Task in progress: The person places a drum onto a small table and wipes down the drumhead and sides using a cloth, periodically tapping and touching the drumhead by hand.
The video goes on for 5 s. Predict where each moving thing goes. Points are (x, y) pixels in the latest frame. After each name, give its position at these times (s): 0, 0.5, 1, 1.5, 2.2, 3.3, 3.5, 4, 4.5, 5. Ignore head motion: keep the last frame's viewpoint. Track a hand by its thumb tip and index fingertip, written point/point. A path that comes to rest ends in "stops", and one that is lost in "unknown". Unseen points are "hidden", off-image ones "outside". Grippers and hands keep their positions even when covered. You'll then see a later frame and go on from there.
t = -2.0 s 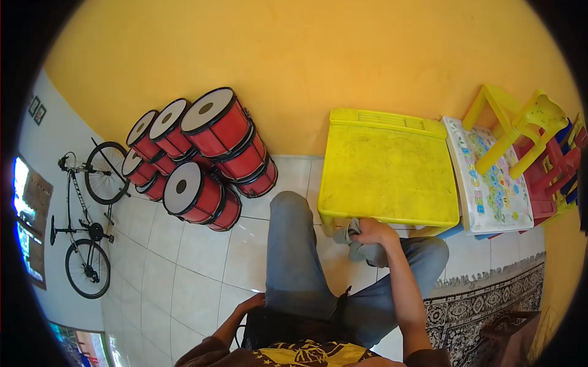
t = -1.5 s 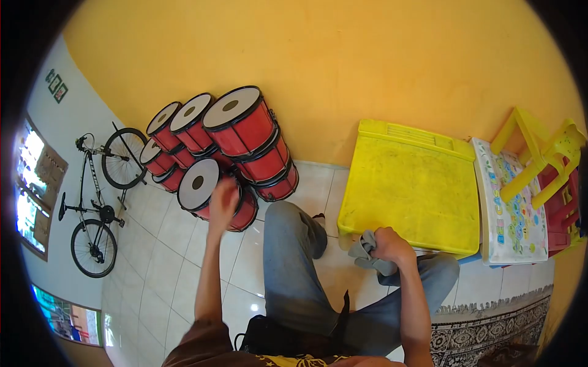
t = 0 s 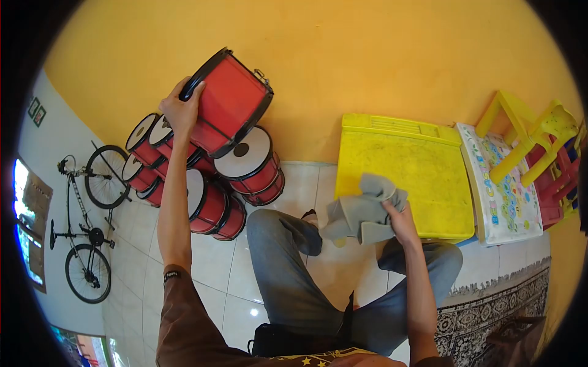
red drum with white head: (225, 103) (395, 158) (412, 167) (399, 162) (396, 162) (419, 172) stops
grey cloth: (364, 211) (462, 190) (468, 203) (406, 165) (394, 162) (441, 41) (455, 40) (410, 205) (401, 178) (412, 168)
left hand: (203, 82)/(192, 78) (384, 166)/(383, 149) (372, 188)/(375, 173) (368, 172)/(362, 152) (367, 173)/(351, 141) outside outside (308, 198)/(305, 196) (351, 129)/(356, 133) (330, 109)/(332, 106)
right hand: (382, 199)/(380, 192) (482, 199)/(477, 185) (474, 211)/(480, 200) (378, 191)/(394, 156) (391, 156)/(390, 145) unknown

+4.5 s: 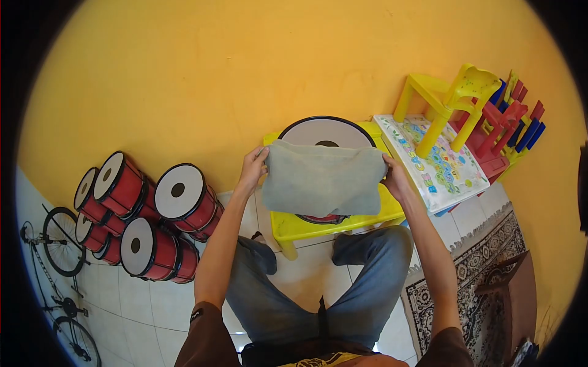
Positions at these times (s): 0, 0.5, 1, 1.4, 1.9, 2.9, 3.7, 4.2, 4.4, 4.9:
red drum with white head: (326, 142) (326, 142) (326, 142) (326, 142) (326, 142) (325, 171) stops
grey cloth: (323, 179) (324, 166) (333, 145) (338, 117) (332, 162) (322, 155) (321, 138) (292, 158) (291, 142) (333, 130)
left hand: (267, 147)/(273, 150) (242, 133)/(244, 131) (246, 104)/(244, 97) (245, 81)/(242, 76) (391, 217)/(397, 202) (282, 155)/(266, 142) (283, 180)/(275, 164) stops
right hand: (385, 153)/(374, 155) (408, 147)/(407, 155) (431, 114)/(428, 107) (445, 106)/(439, 101) (414, 149)/(412, 148) (320, 107)/(325, 103) (304, 144)/(315, 124) (283, 170)/(281, 143) (275, 144)/(279, 125) (321, 123)/(336, 113)

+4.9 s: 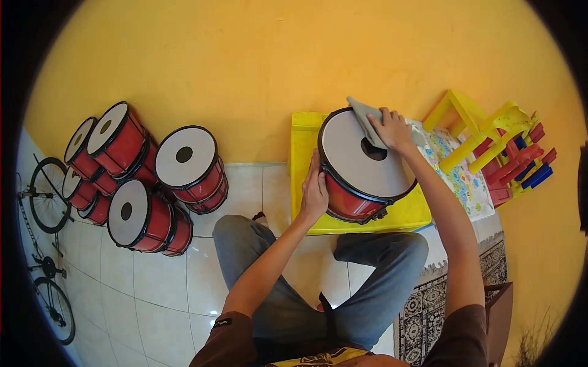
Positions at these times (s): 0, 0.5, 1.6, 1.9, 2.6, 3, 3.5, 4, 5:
grey cloth: (379, 127) (402, 162) (326, 148) (347, 168) (389, 133) (339, 123) (330, 143) (389, 132) (343, 133)
left hand: (321, 171)/(316, 151) (321, 170)/(317, 151) (320, 175)/(319, 165) (325, 181)/(322, 163) (320, 171)/(316, 153) (319, 172)/(316, 154) (319, 173)/(318, 161) (321, 173)/(318, 153) (320, 173)/(319, 158)
right hand: (370, 116)/(383, 110) (397, 167)/(419, 155) (313, 157)/(315, 139) (351, 196)/(342, 166) (387, 134)/(397, 118) (323, 125)/(330, 109) (322, 153)/(316, 131) (385, 128)/(398, 119) (325, 146)/(330, 120)

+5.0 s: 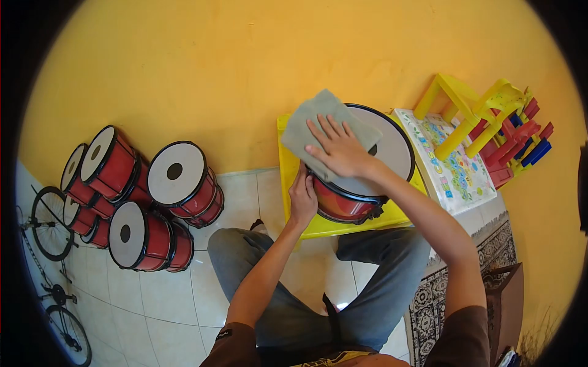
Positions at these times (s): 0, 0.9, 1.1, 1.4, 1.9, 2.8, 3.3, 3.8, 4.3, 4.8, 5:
grey cloth: (326, 133) (331, 147) (348, 164) (378, 135) (326, 120) (327, 124) (385, 127) (408, 157) (395, 181) (358, 193) (334, 180)
left hand: (308, 177)/(306, 161) (307, 177)/(308, 164) (308, 178)/(307, 163) (309, 176)/(303, 157) (308, 176)/(304, 158) (309, 177)/(304, 157) (310, 175)/(304, 154) (310, 177)/(309, 160) (309, 176)/(309, 163) (318, 184)/(317, 171) (324, 188)/(320, 177)
right hand: (308, 150)/(312, 121) (317, 170)/(317, 138) (339, 189)/(342, 152) (357, 143)/(373, 121) (306, 122)/(315, 107) (311, 127)/(317, 110) (375, 118)/(393, 116) (401, 156)/(421, 157) (413, 202)/(408, 181) (369, 214)/(369, 199) (336, 195)/(343, 188)

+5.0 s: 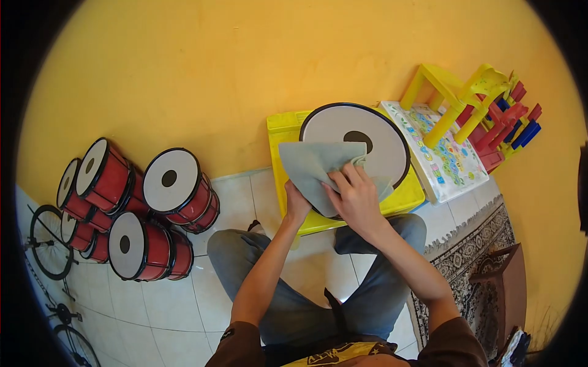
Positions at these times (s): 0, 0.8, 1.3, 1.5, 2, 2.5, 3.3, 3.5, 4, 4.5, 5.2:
red drum with white head: (353, 156) (352, 158) (351, 162) (351, 162) (355, 162) (354, 158) (359, 158) (361, 158) (357, 153) (348, 150) (321, 146)
grey cloth: (326, 172) (367, 182) (374, 144) (357, 125) (313, 165) (363, 190) (397, 194) (387, 199) (402, 167) (385, 177) (356, 196)
left hand: (317, 182)/(313, 172) (303, 171)/(305, 163) (302, 171)/(303, 162) (301, 168)/(302, 170) (305, 177)/(300, 163) (304, 168)/(305, 167) (386, 169)/(369, 141) (388, 172)/(374, 143) (378, 170)/(371, 140) (351, 154)/(348, 126) (313, 113)/(282, 99)
right hand: (329, 187)/(335, 179) (378, 195)/(381, 182) (383, 137)/(393, 122) (365, 116)/(376, 105) (292, 159)/(291, 139) (368, 205)/(368, 175) (385, 189)/(390, 180) (376, 205)/(382, 194) (391, 156)/(393, 148) (373, 172)/(378, 161) (353, 197)/(347, 189)

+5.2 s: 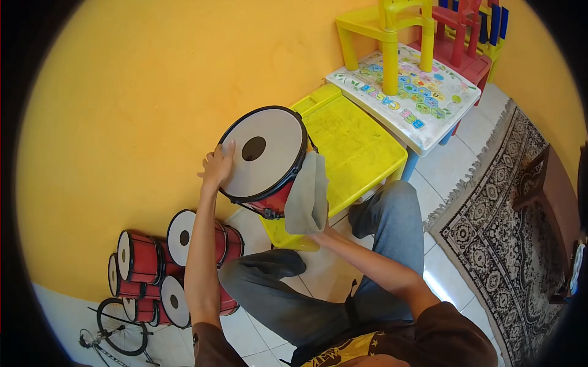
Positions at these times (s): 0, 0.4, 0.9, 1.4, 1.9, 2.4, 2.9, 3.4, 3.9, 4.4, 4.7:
red drum with white head: (266, 161) (269, 162) (270, 167) (270, 169) (260, 175) (271, 174) (272, 172) (272, 173) (257, 178) (272, 175) (272, 174)
grey cloth: (308, 195) (326, 177) hidden hidden hidden hidden hidden hidden (308, 210) (327, 190) (326, 191)
left hand: (237, 142)/(216, 142) (252, 135)/(220, 139) (262, 139)/(237, 126) (261, 140)/(241, 123) (261, 138)/(228, 130) (276, 129)/(263, 118) (286, 118)/(256, 117) (288, 122)/(263, 116) (285, 136)/(263, 116) (310, 144)/(302, 124) (310, 141)/(305, 125)
right hand: (305, 197)/(296, 193) (315, 171)/(318, 162) unknown

